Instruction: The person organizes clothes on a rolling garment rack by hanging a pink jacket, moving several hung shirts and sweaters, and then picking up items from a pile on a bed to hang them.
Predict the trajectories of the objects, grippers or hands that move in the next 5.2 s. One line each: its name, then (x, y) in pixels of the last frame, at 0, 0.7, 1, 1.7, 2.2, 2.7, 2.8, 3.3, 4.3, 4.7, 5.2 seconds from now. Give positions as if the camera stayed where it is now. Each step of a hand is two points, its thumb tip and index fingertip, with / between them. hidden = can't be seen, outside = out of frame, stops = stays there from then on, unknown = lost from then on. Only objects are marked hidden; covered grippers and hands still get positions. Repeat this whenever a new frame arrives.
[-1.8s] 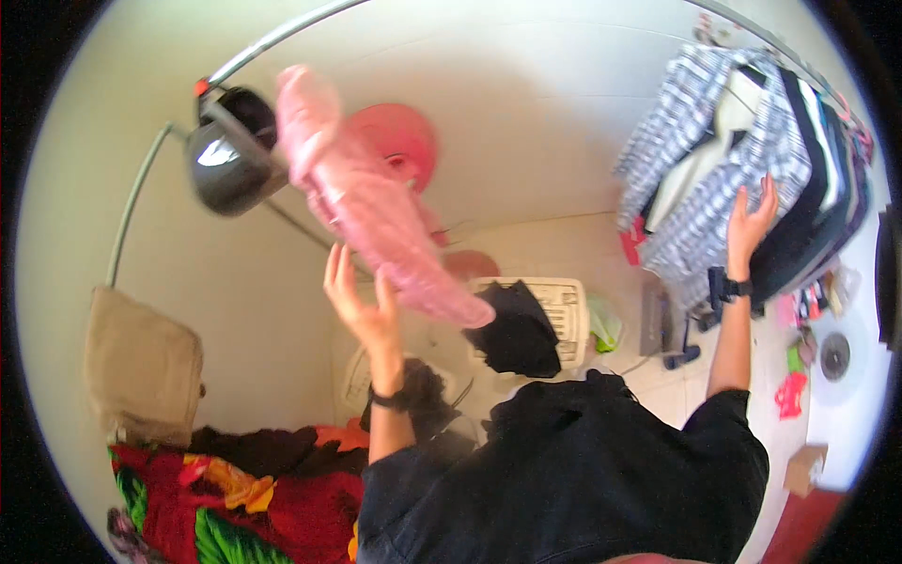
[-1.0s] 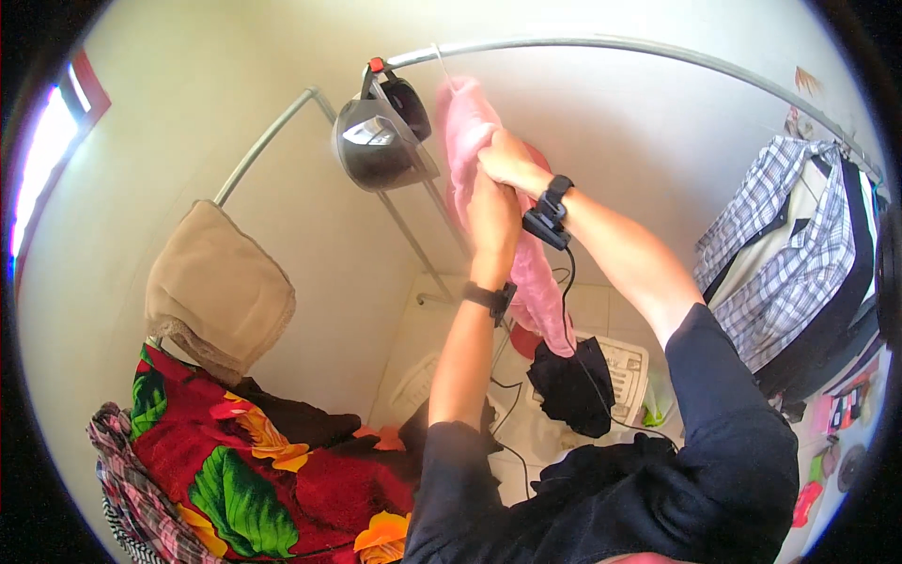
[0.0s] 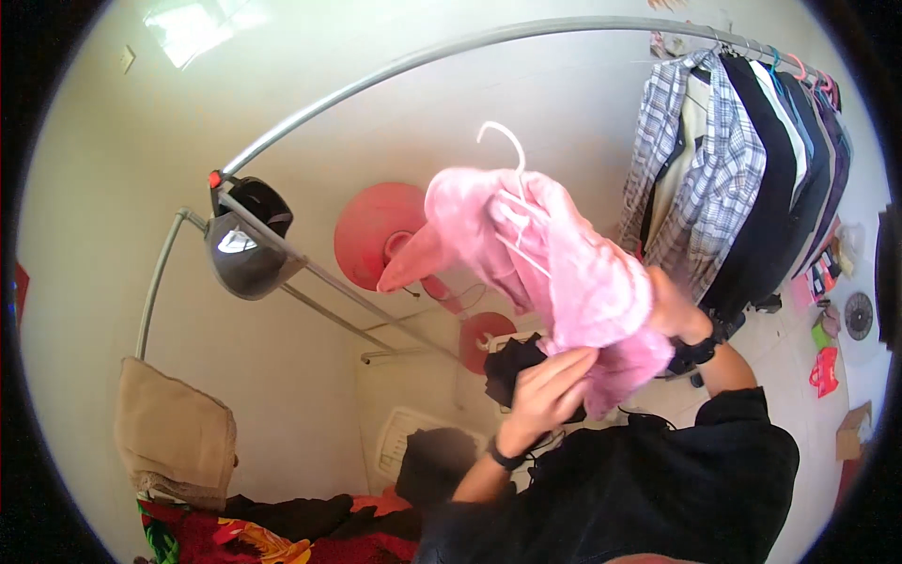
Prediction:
pink fleece jacket: (564, 275) (710, 320) (716, 293) (635, 301) (687, 204) (671, 166) (678, 163) (659, 134) (363, 237) (380, 221) (385, 267)
left hand: (579, 368)/(577, 344) (622, 258)/(625, 225) (651, 261)/(645, 237) (556, 278)/(542, 267) (610, 86)/(590, 60) (640, 100)/(621, 86) (639, 116)/(627, 104) (685, 180)/(657, 145) (332, 253)/(328, 237) (341, 268)/(319, 255) (659, 189)/(655, 160)
right hand: (618, 317)/(600, 271) (766, 349)/(758, 298) (782, 310)/(780, 269) (704, 288)/(707, 271) (757, 187)/(750, 159) (695, 137)/(683, 119) (692, 143)/(681, 127) (662, 160)/(653, 137) (335, 252)/(328, 251) (508, 233)/(493, 220) (728, 152)/(728, 149)

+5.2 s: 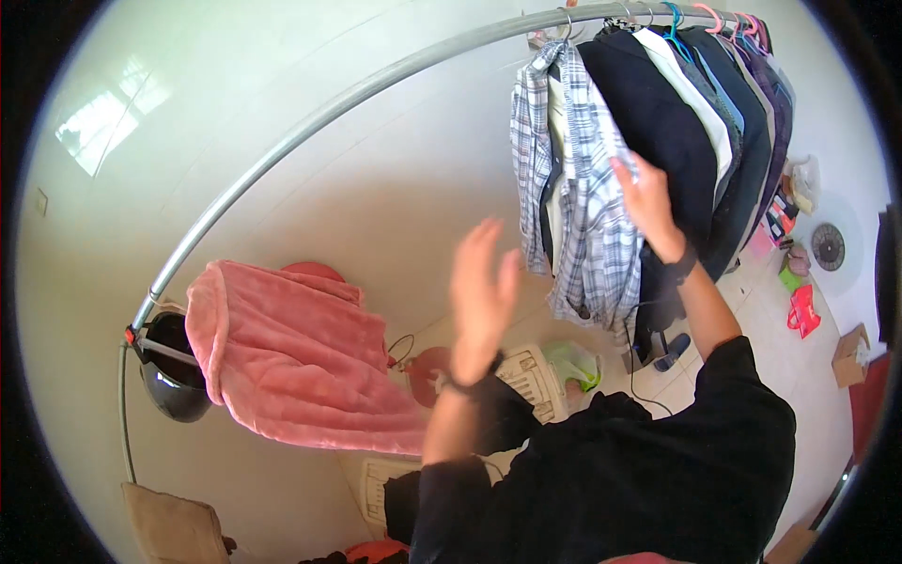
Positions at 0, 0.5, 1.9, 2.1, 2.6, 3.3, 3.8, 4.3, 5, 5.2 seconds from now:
white and gray plaid shirt: (585, 183) (483, 239) (289, 332) stops
black blazer: (669, 148) (669, 148) (669, 148) (631, 168) (618, 172) (468, 258) (393, 331) (405, 299) (425, 331) (425, 331)
cream white shirt: (702, 113) (702, 113) (702, 113) (702, 113) (702, 113) (702, 113) (702, 113) (702, 113) (646, 116) (629, 121)
left hand: (508, 254)/(494, 222) (472, 191)/(435, 171) (300, 326)/(272, 300) (482, 247)/(473, 211) (611, 105)/(573, 88) (410, 203)/(396, 181) (329, 255)/(325, 236) (334, 281)/(304, 262) (654, 156)/(631, 126) (617, 143)/(587, 126)
right hand: (610, 163)/(612, 155) (482, 243)/(469, 228) (651, 140)/(656, 117) (675, 130)/(688, 105) (622, 148)/(621, 122) (440, 261)/(423, 225) (357, 318)/(342, 272) (482, 271)/(467, 237) (653, 149)/(647, 116) (626, 152)/(608, 136)

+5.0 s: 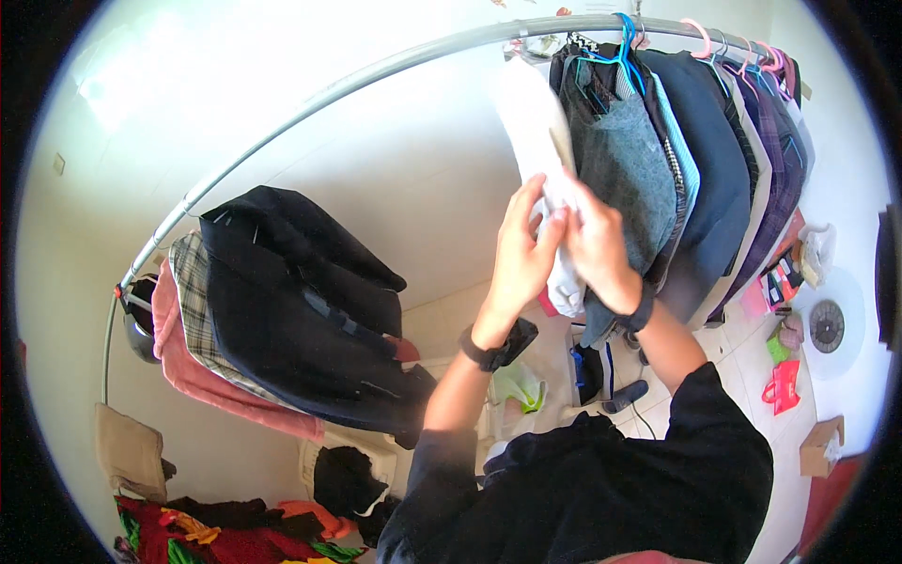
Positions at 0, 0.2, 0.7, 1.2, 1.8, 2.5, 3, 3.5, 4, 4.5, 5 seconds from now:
cream white shirt: (543, 169) (518, 174) (369, 269) (328, 259) (320, 278) stops
gray-blue jeans: (627, 176) (627, 176) (627, 176) (627, 176) (618, 183) (597, 164) (574, 177) (453, 259) (413, 271) (413, 262) (403, 257)
black patterned garment: hidden hidden hidden hidden (662, 224) (661, 233) (647, 221) (624, 209) (552, 253) (479, 298) (577, 229)
left hand: (553, 216)/(536, 176) (507, 196)/(489, 170) (321, 253)/(322, 229) (299, 275)/(289, 254) (633, 214)/(620, 172) (628, 152)/(587, 112) (528, 169)/(522, 158) (363, 233)/(353, 225) (401, 246)/(377, 217) (375, 269)/(359, 238) (522, 302)/(522, 255)
right hand: (567, 205)/(564, 165) (512, 208)/(497, 187) (342, 279)/(328, 247) (329, 309)/(315, 273) (668, 208)/(674, 182) (654, 191)/(665, 188) (643, 189)/(653, 187) (646, 192)/(652, 189) (541, 228)/(552, 223) (474, 252)/(485, 245) (598, 227)/(608, 213)

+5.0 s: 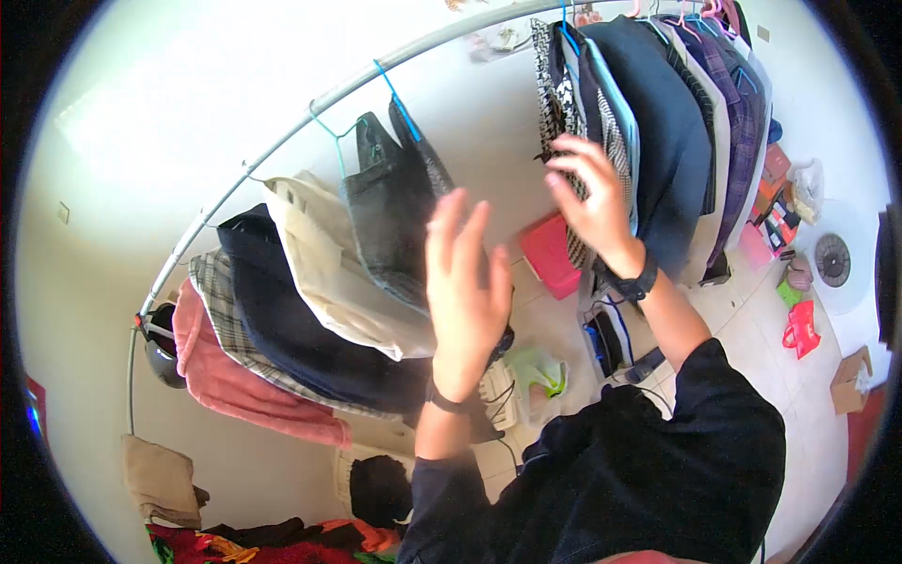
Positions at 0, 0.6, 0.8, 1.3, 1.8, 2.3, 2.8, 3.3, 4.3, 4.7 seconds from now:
black and white houndstooth garment: (578, 120) (604, 183) (603, 167) (586, 147) (726, 46) stops
light blue garment: (620, 127) (641, 134) (640, 125) (616, 139) (623, 142) (696, 58) stops
slate blue jacket: (662, 148) (662, 148) (662, 148) (662, 148) (662, 148) (633, 137) (605, 138) (594, 136) (594, 136) (617, 99)
black pinstripe jacket: (700, 120) (700, 120) (700, 120) (700, 120) (700, 120) (700, 120) (700, 120) (700, 120) (667, 107) (660, 107)
beige jacket: (716, 148) (716, 148) (716, 148) (716, 148) (716, 148) (716, 148) (716, 148) (716, 148) (692, 94) (701, 98)
left hand: (493, 243)/(482, 199) (588, 106)/(562, 67) (559, 121)/(546, 77) (479, 168)/(459, 120) (533, 168)/(520, 122) (612, 250)/(618, 221) (631, 273)/(638, 251) (680, 234)/(685, 211) (640, 113)/(619, 71) (625, 119)/(606, 76)
right hand: (554, 175)/(560, 161) (620, 111)/(615, 92) (611, 110)/(608, 94) (568, 130)/(560, 109) (603, 134)/(598, 109) (660, 101)/(667, 88) (612, 125)/(617, 108) (703, 117)/(705, 97) (684, 96)/(674, 78) (673, 101)/(669, 78)

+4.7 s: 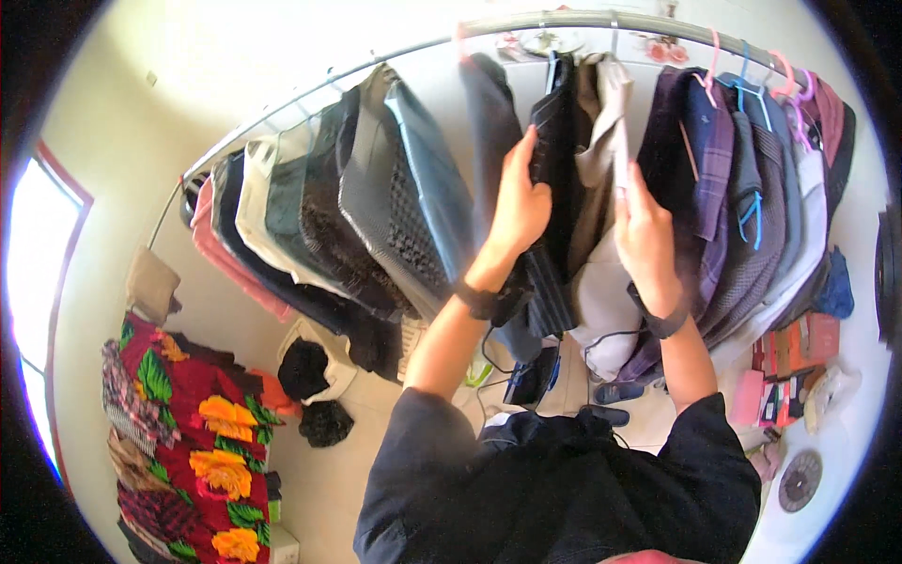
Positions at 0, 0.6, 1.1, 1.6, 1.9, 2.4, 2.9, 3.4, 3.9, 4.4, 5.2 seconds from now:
slate blue jacket: (496, 162) (477, 192) stops
black pinstripe jacket: (552, 190) (527, 200) (542, 169) (542, 169) (542, 169) (542, 169) (542, 169) (542, 169) (542, 169) (542, 169) hidden
beige jacket: (606, 204) (674, 167) stops
purple plaid jacket: (693, 176) (693, 176) (686, 178) (713, 150) stops
dark gray garment on blue hanger: (747, 183) (747, 183) (747, 183) (770, 184) (743, 144) (767, 172) (767, 172) (767, 172) (767, 172) (767, 172) hidden
dark purple checked shirt: (761, 233) (761, 233) (761, 233) (761, 233) (761, 233) (743, 213) (730, 234) (730, 234) (730, 234) (730, 234) hidden
blue striped shirt: (786, 197) (786, 197) (786, 197) (786, 197) (786, 197) (786, 197) (777, 176) (757, 214) (757, 214) (757, 214) hidden
pale lavender shirt: (809, 219) (809, 219) (809, 219) (809, 219) (809, 219) (809, 219) (809, 219) (809, 219) (780, 218) (776, 224) hidden
left hand: (536, 185)/(532, 127) (496, 196)/(491, 136) (641, 244)/(657, 192) (730, 223)/(736, 166) (734, 176)/(711, 134) (734, 200)/(717, 139) (718, 204)/(705, 144) (697, 212)/(687, 149) (678, 223)/(685, 164) (559, 308)/(558, 276) (488, 433)/(493, 423)
right hand: (621, 190)/(632, 157) (694, 228)/(725, 196) (666, 232)/(680, 198) (747, 215)/(771, 191) (710, 205)/(714, 168) (751, 212)/(765, 188) (778, 216)/(793, 199) (813, 227)/(830, 220) (768, 227)/(788, 210) (644, 317)/(653, 291) (461, 413)/(462, 406)

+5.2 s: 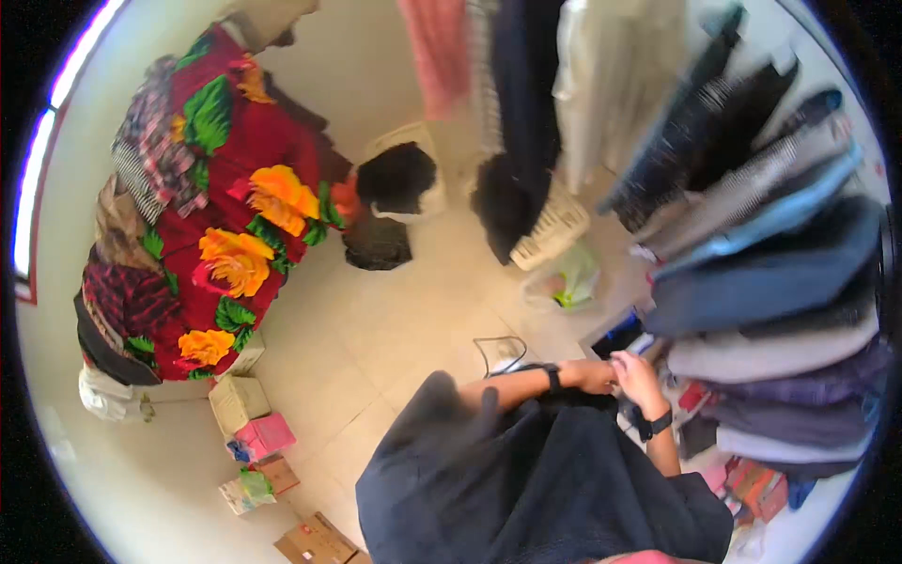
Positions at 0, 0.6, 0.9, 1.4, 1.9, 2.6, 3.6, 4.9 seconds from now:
pink and gray plaid shirt: (162, 134) (162, 134) (162, 134) (154, 142) (146, 151) (258, 67) (220, 121) (167, 115)
red, white and navy plaid shirt: hidden (134, 149) (134, 149) (120, 149) (117, 183) (134, 176) (130, 155) (122, 162)
red floral blanket: (240, 211) (240, 211) (240, 211) (240, 211) (240, 211) (240, 211) (240, 211) (214, 176)
left hand: (610, 390)/(616, 383) (403, 266)/(405, 258) (254, 221)/(245, 217) (161, 156)/(154, 152) (136, 213)/(137, 204) (134, 196)/(140, 185) (175, 172)/(167, 169) (161, 151)/(141, 149)
right hand: (616, 364)/(615, 355) (406, 261)/(399, 254) (324, 215)/(319, 212) (254, 182)/(254, 181) (213, 142)/(213, 130) (275, 9)/(277, 4) (229, 93)/(234, 88) (169, 101)/(168, 82)

